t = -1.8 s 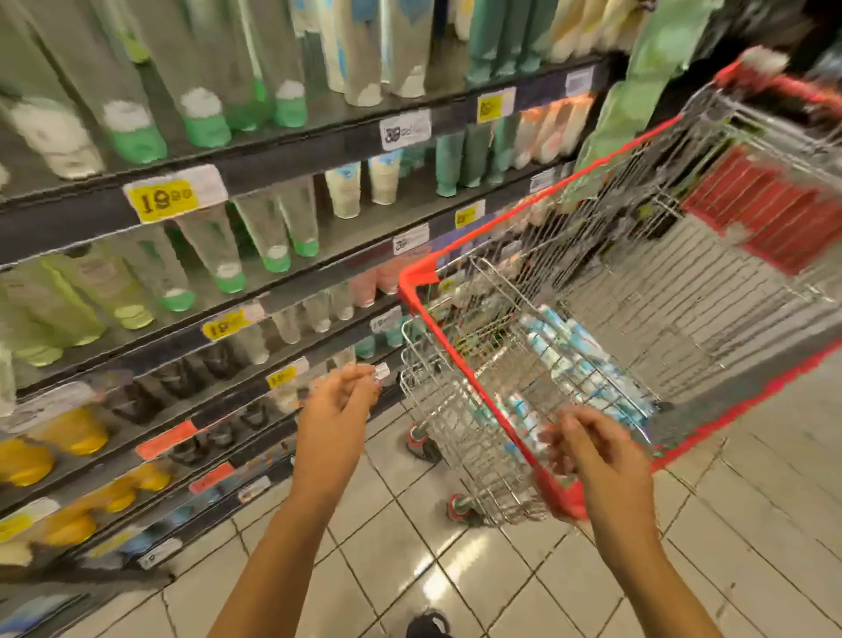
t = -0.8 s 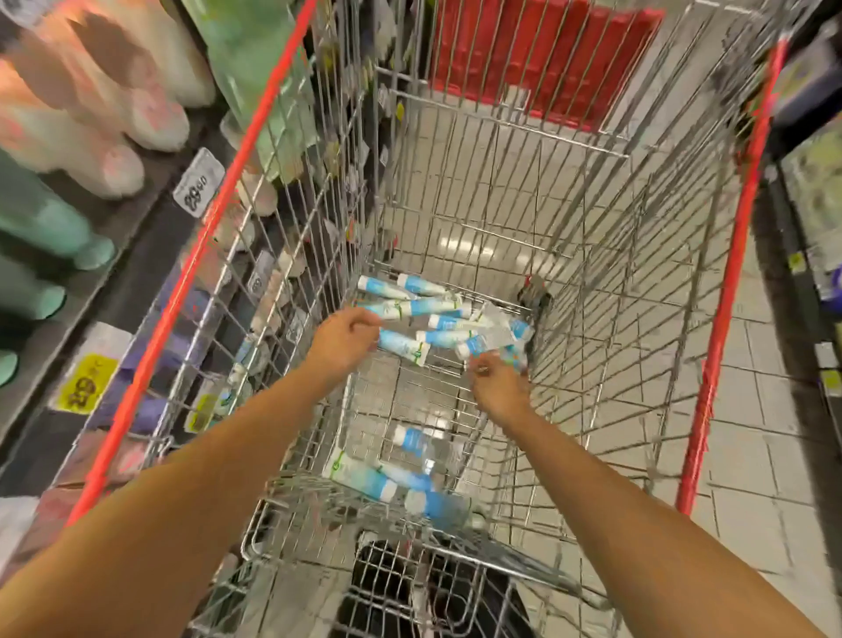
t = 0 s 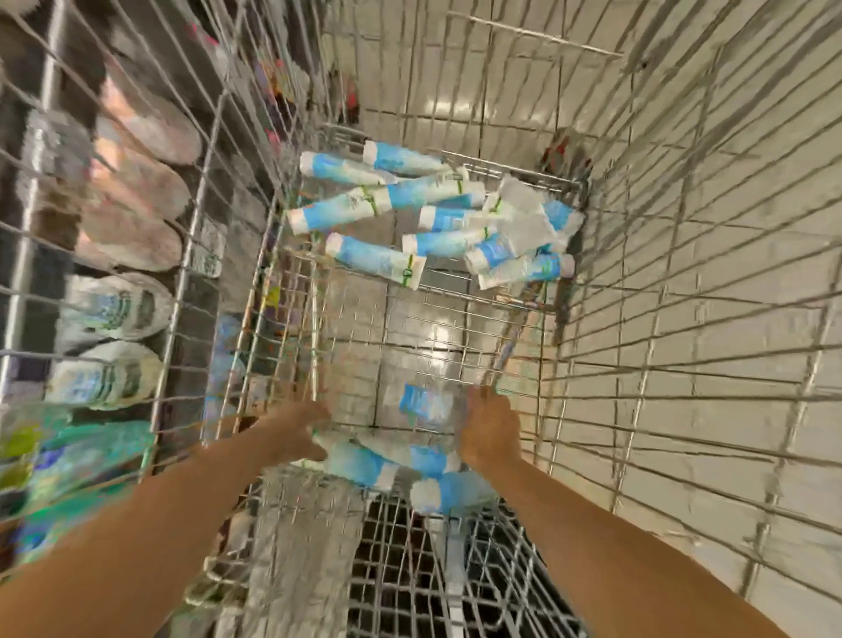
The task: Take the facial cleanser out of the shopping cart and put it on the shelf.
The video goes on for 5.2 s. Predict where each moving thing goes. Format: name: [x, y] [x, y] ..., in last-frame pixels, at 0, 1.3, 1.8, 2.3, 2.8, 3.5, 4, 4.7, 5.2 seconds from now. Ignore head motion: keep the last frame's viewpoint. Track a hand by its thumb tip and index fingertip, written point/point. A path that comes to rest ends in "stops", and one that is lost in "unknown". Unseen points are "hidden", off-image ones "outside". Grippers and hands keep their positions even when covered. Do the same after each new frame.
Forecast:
blue and white cleanser tube: [437, 405] [452, 297] hidden hidden hidden hidden hidden hidden hidden
left hand: [329, 450]/[332, 411] [347, 360]/[329, 361] unknown
right hand: [462, 419]/[464, 387] [477, 269]/[494, 276] unknown

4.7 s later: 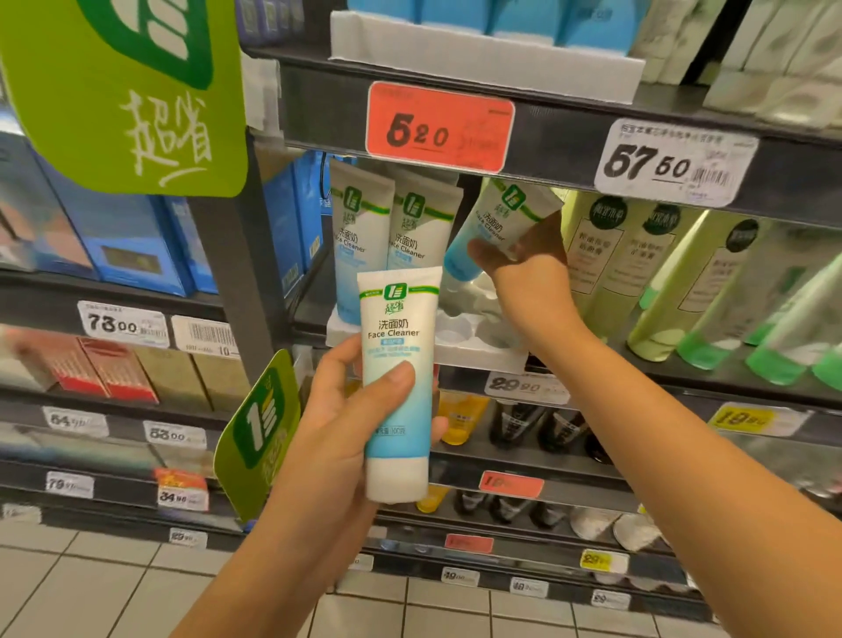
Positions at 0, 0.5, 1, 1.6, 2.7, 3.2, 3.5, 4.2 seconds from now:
blue and white cleanser tube: [399, 381] [398, 386] [414, 366] [528, 266] [468, 245] [480, 246] [480, 246] hidden
blue and white cleanser tube: [497, 226] [468, 222] [470, 228] [470, 228] hidden hidden hidden hidden
left hand: [413, 385]/[394, 331] [401, 381]/[393, 329] [421, 368]/[418, 324] [365, 343]/[334, 332] [372, 358]/[331, 320] [445, 547]/[474, 551] outside unknown
right hand: [471, 243]/[511, 202] [445, 232]/[485, 214] [470, 286]/[480, 279] [477, 301]/[519, 263] [443, 295]/[465, 262] outside unknown

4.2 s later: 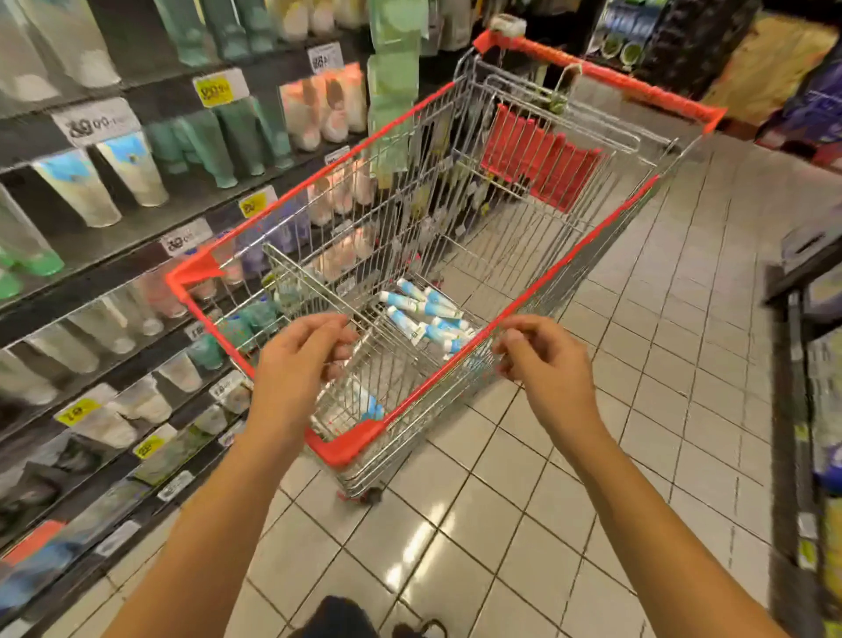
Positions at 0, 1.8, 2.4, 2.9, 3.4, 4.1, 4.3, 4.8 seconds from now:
blue and white cleanser tube: hidden [373, 418] [380, 403] [413, 374] [385, 281] [383, 360] [327, 484] outside
blue and white cleanser tube: hidden [454, 339] [450, 343] [448, 316] [429, 222] [411, 279] [362, 362] [96, 527]
left hand: [337, 320]/[351, 315] [390, 416]/[385, 426] [400, 403]/[383, 407] [424, 375]/[414, 369] [398, 274]/[388, 279] [373, 331]/[368, 343] [364, 445]/[307, 465] outside
right hand: [510, 328]/[499, 322] [466, 355]/[461, 344] [461, 359]/[452, 354] [457, 323]/[454, 321] [418, 219]/[416, 227] [368, 285]/[354, 308] [310, 365]/[287, 394] [34, 533]/[7, 554]

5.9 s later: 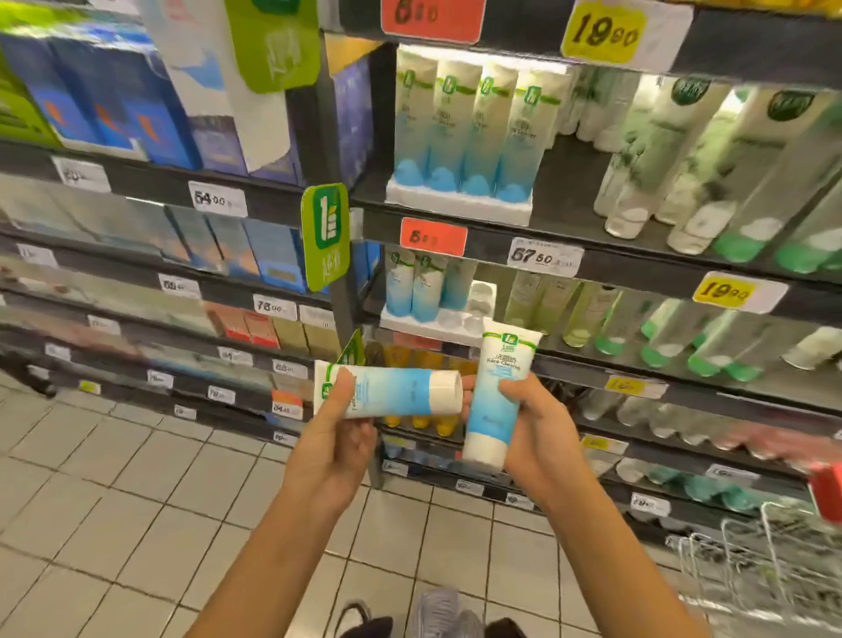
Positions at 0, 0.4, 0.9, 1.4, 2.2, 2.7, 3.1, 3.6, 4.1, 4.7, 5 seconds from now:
blue and white cleanser tube: [388, 392] [371, 398] [369, 376] [378, 369] [378, 364] [421, 342] [489, 354] [510, 321] [503, 294] [470, 282] [472, 283]
blue and white cleanser tube: [499, 392] [479, 311] [452, 274] [450, 276] [443, 274] [431, 251] stops
white display tray with holes: [438, 320] [438, 320] [438, 320] [438, 320] [438, 320] [438, 320] [438, 320] [427, 326] [417, 334] stops
left hand: [347, 373]/[361, 371] [363, 366]/[382, 372] [381, 373]/[386, 363] [393, 364]/[395, 353] [392, 361]/[392, 346] [438, 337]/[441, 323] [424, 330]/[420, 330] [405, 325]/[405, 319] [402, 331]/[400, 318] [402, 332]/[400, 323] [401, 332]/[397, 324]
right hand: [496, 384]/[475, 359] [484, 334]/[499, 311] [454, 307]/[475, 284] [455, 309]/[477, 289] [445, 302]/[460, 292] [426, 369]/[429, 349] [481, 382]/[488, 360] [491, 346]/[520, 318] [483, 304]/[510, 299] [469, 286]/[486, 295] [469, 288]/[485, 297]

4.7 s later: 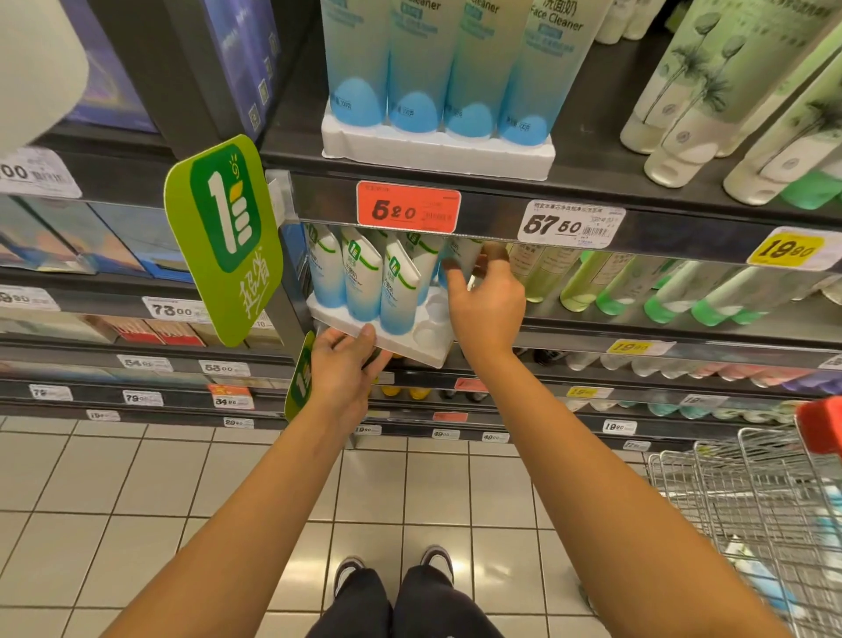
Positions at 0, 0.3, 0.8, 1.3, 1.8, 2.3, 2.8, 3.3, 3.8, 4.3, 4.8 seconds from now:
blue and white cleanser tube: hidden hidden hidden hidden hidden [825, 545] [825, 545] [825, 545] [824, 535] outside outside
white display tray with holes: [387, 326] [387, 326] [404, 308] [409, 303] stops
left hand: [370, 328]/[363, 312] [370, 328]/[360, 314] [405, 319]/[383, 315] [454, 471]/[463, 465] outside outside outside outside outside/[827, 553] outside/[839, 557] outside
right hand: [452, 260]/[474, 267] [451, 261]/[470, 267] [533, 378]/[539, 360] [655, 586]/[661, 569] outside outside outside outside outside outside outside

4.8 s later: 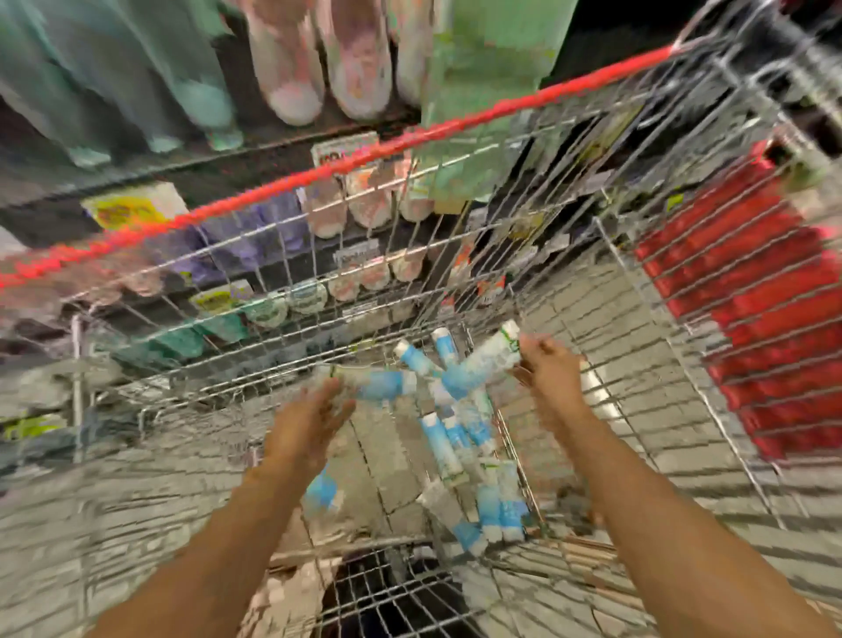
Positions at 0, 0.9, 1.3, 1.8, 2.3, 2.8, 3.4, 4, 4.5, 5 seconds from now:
blue and white cleanser tube: [368, 384] outside hidden hidden hidden hidden hidden hidden hidden hidden
blue and white cleanser tube: [479, 364] outside outside hidden hidden hidden outside outside outside outside
left hand: [338, 377]/[339, 379] outside unknown
right hand: [520, 333]/[520, 342] [199, 600]/[175, 630] unknown

